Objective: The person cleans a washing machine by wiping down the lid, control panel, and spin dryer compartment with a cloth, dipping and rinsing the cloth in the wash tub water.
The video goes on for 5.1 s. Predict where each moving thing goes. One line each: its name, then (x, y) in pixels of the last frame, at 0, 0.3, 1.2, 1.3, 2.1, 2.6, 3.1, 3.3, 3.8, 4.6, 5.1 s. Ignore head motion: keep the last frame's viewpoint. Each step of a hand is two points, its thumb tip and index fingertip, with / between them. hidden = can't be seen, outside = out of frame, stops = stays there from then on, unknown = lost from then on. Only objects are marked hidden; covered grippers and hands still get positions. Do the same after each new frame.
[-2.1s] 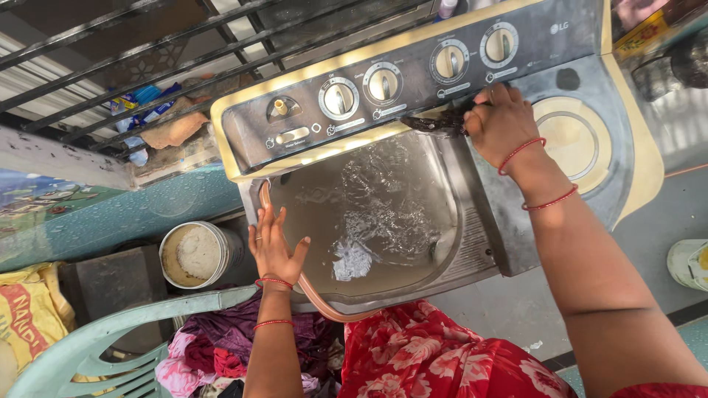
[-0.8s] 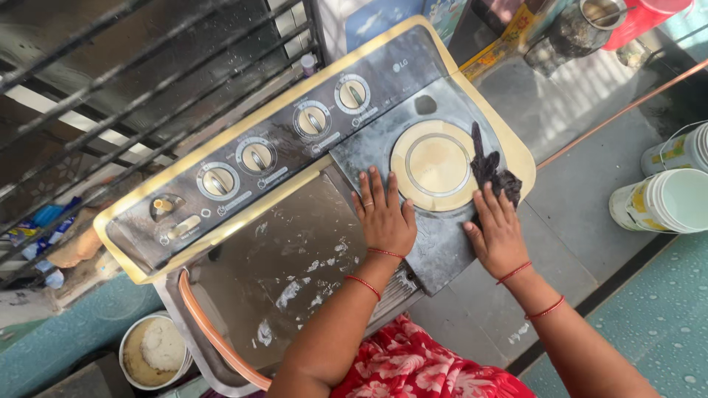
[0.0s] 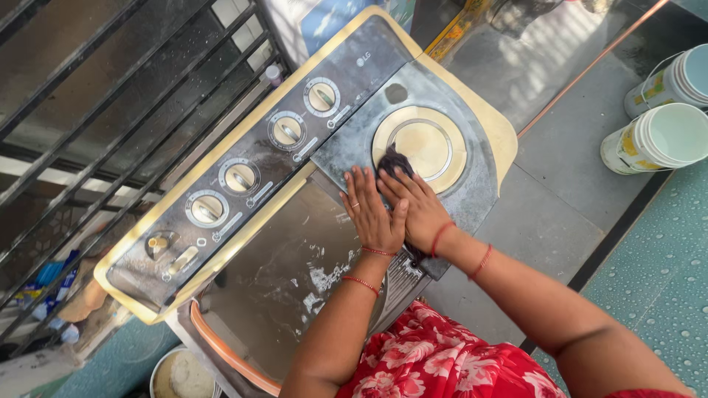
dark purple cloth: (395, 166) (481, 172) (360, 134) (362, 116) (414, 33) (506, 121) (496, 196) (525, 180) (469, 100) (354, 76) (328, 79)
grey and cream spin dryer lid: (418, 160) (418, 160) (418, 160) (418, 160) (418, 160) (418, 160) (432, 157) (448, 154) (388, 20) (405, 30) (406, 10)
left hand: (401, 197)/(363, 168) (401, 197)/(374, 169) (412, 200)/(366, 174) (411, 197)/(367, 175) (410, 198)/(370, 174) (408, 196)/(363, 177) (429, 213)/(374, 216) (444, 214)/(389, 197) (320, 123)/(287, 101) (326, 156)/(257, 142) (312, 82)/(285, 29)
right hand: (392, 216)/(382, 183) (459, 194)/(474, 162) (372, 189)/(357, 157) (376, 172)/(360, 141) (374, 73)/(387, 22) (475, 152)/(494, 119) (512, 168)/(514, 166) (550, 151)/(545, 143) (502, 69)/(481, 69) (376, 97)/(380, 59) (326, 95)/(320, 90)

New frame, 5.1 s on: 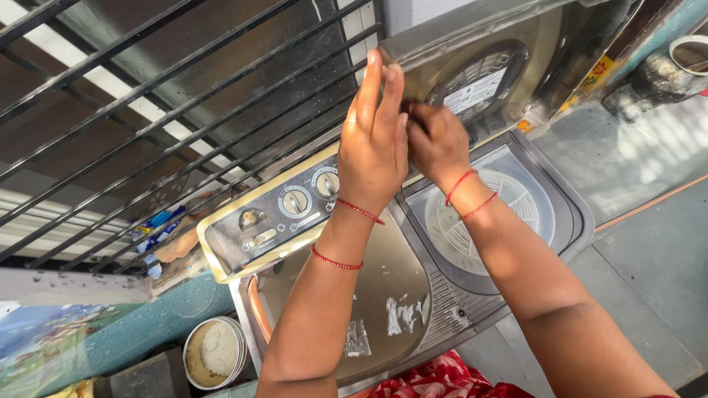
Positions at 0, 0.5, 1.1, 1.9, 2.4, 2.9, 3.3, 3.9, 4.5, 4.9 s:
dark purple cloth: (414, 113) (554, 39) (563, 56) (547, 78) (550, 61) (473, 127) (446, 121) (438, 100) (433, 147) (485, 72)
left hand: (401, 113)/(394, 72) (409, 129)/(409, 96) (461, 242)/(455, 202) (452, 242)/(438, 208) (448, 238)/(432, 204) (449, 235)/(436, 203) stops
right hand: (408, 126)/(405, 120) (543, 31)/(573, 14) (545, 75)/(557, 57) (541, 100)/(561, 81) (555, 67)/(557, 56) (462, 140)/(466, 127) (474, 118)/(476, 105) (448, 89)/(451, 71) (419, 173)/(409, 160) (462, 99)/(483, 76)

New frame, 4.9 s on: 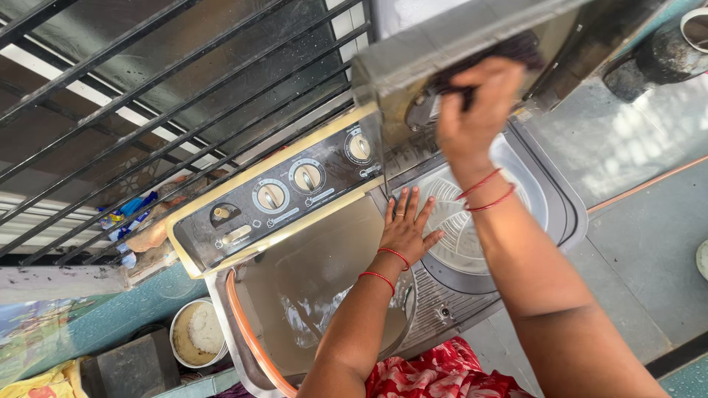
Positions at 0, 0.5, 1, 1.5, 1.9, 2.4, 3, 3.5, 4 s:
dark purple cloth: (487, 66) (529, 57) (430, 144) (424, 152) (405, 173) (455, 138) (421, 150) (414, 171) (452, 145)
right hand: (460, 96)/(484, 72) (519, 68)/(525, 62) (397, 175)/(391, 163) (406, 174)/(406, 165) (397, 193)/(396, 184) (439, 155)/(433, 139) (425, 176)/(422, 152) (407, 190)/(407, 157) (456, 162)/(462, 127)

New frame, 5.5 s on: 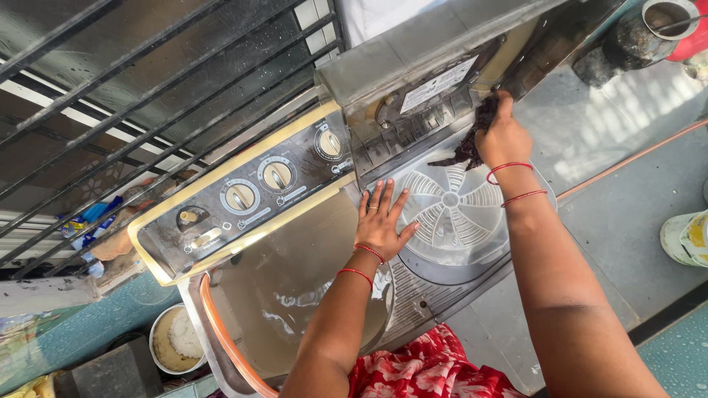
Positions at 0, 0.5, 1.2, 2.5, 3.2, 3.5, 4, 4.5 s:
dark purple cloth: (478, 133) (472, 149) (355, 196) (516, 141) (502, 139) (542, 206) (467, 289) (521, 239)
left hand: (418, 225)/(405, 189) (417, 225)/(405, 189) (410, 236)/(371, 220) (426, 236)/(404, 208) stops
right hand: (485, 128)/(503, 90) (475, 147)/(486, 127) (370, 212)/(355, 201) (524, 175)/(519, 152) (503, 151)/(495, 129) (542, 221)/(534, 196) (460, 322)/(440, 299) (521, 251)/(521, 229)

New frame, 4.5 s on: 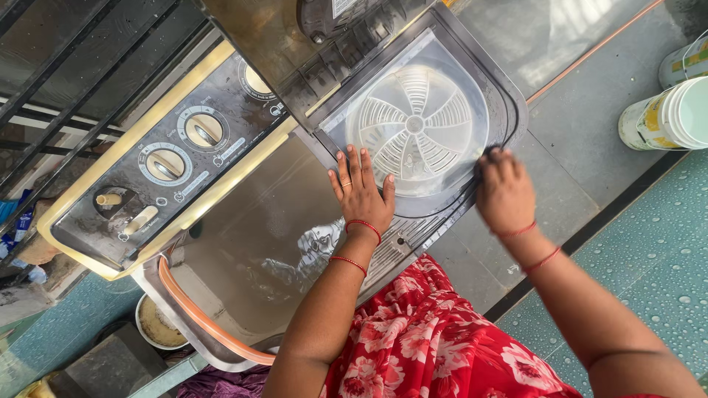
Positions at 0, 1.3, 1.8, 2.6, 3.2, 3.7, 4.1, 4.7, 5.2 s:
dark purple cloth: (487, 166) (306, 145) (390, 181) (424, 139) (471, 142) (338, 229) (325, 240) (310, 251) (304, 238)
left hand: (391, 177)/(361, 150) (317, 209)/(314, 189) (342, 197)/(324, 178) (373, 166)/(340, 150) (378, 164)/(345, 147) (294, 245)/(284, 230) (296, 274)/(289, 264) (284, 237)/(294, 228) (278, 231)/(279, 218)
right hand: (487, 178)/(485, 155) (315, 165)/(294, 151) (398, 171)/(398, 137) (411, 163)/(401, 141) (451, 156)/(461, 125) (343, 248)/(332, 231) (326, 233)/(319, 222) (298, 233)/(300, 246) (301, 237)/(293, 236)

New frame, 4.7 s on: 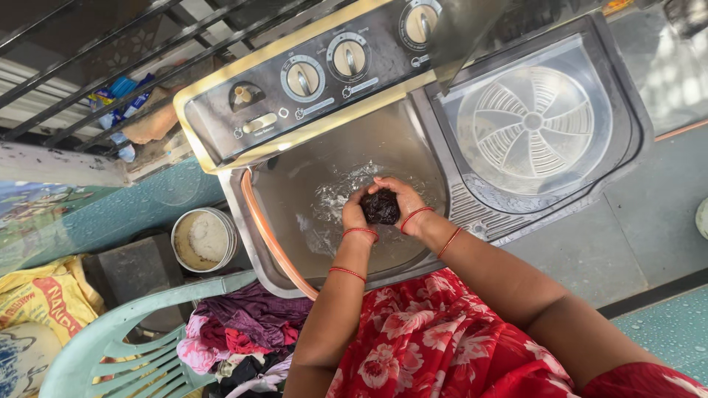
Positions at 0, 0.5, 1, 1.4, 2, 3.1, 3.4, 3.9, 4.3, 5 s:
dark purple cloth: (381, 207) (381, 192) (393, 178) (393, 181) (596, 67) (586, 52) (481, 82) (596, 59) (609, 115) (599, 44)
left hand: (359, 186)/(369, 182) (363, 175)/(363, 166) (374, 172)/(394, 169) (372, 172)/(401, 166) (456, 146)/(445, 134) (497, 149)/(469, 116) (496, 156)/(460, 112) (502, 149)/(463, 110) (499, 152)/(461, 113) (495, 147)/(459, 113)
right hand: (379, 184)/(376, 197) (381, 189)/(371, 186) (385, 164)/(383, 187) (390, 167)/(394, 183) (651, 41)/(643, 34) (548, 55)/(583, 22) (463, 125)/(461, 89) (559, 73)/(584, 38) (557, 121)/(599, 92) (537, 67)/(556, 39)

